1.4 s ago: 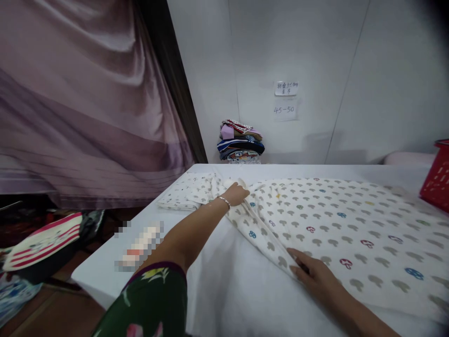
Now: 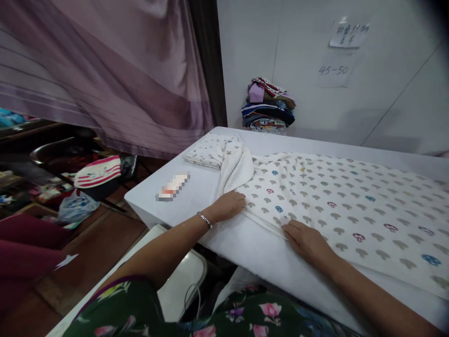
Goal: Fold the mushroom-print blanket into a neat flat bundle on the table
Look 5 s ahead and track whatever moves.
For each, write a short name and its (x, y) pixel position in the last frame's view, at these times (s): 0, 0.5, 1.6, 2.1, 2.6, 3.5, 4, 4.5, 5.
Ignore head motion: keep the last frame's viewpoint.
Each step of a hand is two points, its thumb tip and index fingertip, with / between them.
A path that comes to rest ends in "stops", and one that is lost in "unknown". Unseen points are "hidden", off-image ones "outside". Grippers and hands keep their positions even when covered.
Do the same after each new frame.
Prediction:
white mushroom-print blanket: (337, 201) (335, 200) (346, 203) (315, 192) (311, 194) (290, 180) (280, 175) (278, 174) (272, 182)
left hand: (244, 206)/(243, 209) (237, 213)/(242, 213) (223, 204)/(228, 205) (229, 173)/(225, 168) (224, 168)/(220, 169) (217, 164)/(217, 166) (215, 163)/(218, 165) (213, 164)/(212, 160) (187, 167)/(189, 164)

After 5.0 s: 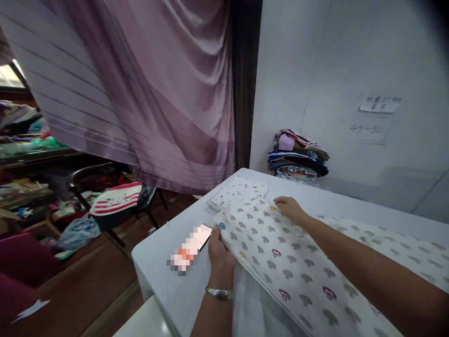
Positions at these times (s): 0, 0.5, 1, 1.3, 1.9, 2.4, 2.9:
white mushroom-print blanket: (344, 276) (325, 267) (364, 284) (366, 298) (343, 287) (300, 244) (270, 248)
left hand: (220, 225)/(223, 221) (232, 220)/(240, 215) (258, 276)/(261, 284) outside outside (191, 226)/(194, 222) (196, 226)/(198, 222)
right hand: (277, 204)/(272, 203) (263, 204)/(261, 199) (280, 264)/(278, 272) (265, 231)/(262, 228) (255, 225)/(255, 222) (269, 148)/(265, 146) (242, 180)/(245, 176)

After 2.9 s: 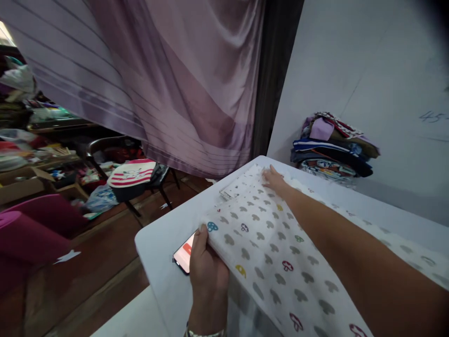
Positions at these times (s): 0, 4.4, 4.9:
white mushroom-print blanket: (298, 267) hidden outside

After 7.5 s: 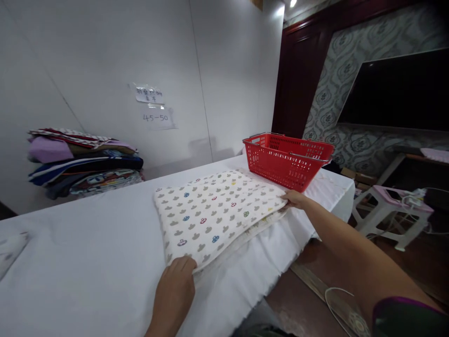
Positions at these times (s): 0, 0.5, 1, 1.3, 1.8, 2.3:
left hand: (182, 278)/(196, 274) (187, 277)/(199, 271) (213, 257)/(222, 254) (220, 254)/(227, 255) (220, 254)/(227, 255) (217, 257)/(227, 253)
right hand: (278, 198)/(279, 194) (280, 193)/(279, 192) (282, 194)/(282, 194) (284, 199)/(286, 201) stops

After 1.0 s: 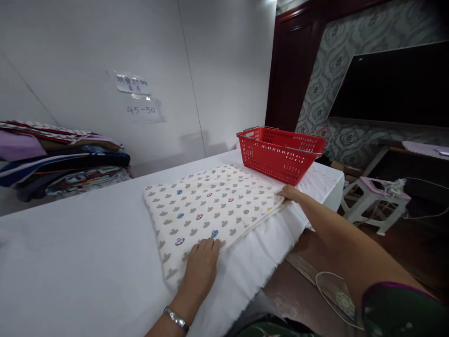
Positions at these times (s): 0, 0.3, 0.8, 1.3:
right hand: (276, 188)/(277, 188) (278, 192)/(281, 194) stops

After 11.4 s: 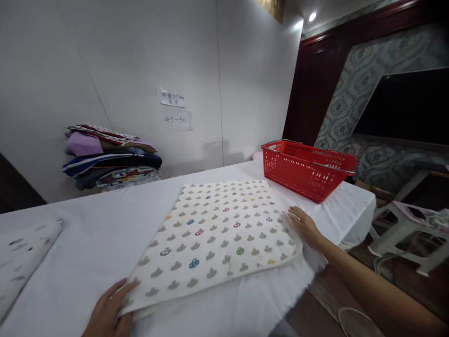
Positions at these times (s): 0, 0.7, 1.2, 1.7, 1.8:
white mushroom-print blanket: hidden (226, 230) (227, 230) (224, 221) (227, 222)
right hand: (290, 214)/(286, 211) (303, 248)/(293, 244) (305, 254)/(294, 248) (302, 260)/(287, 253) (303, 260)/(287, 253)

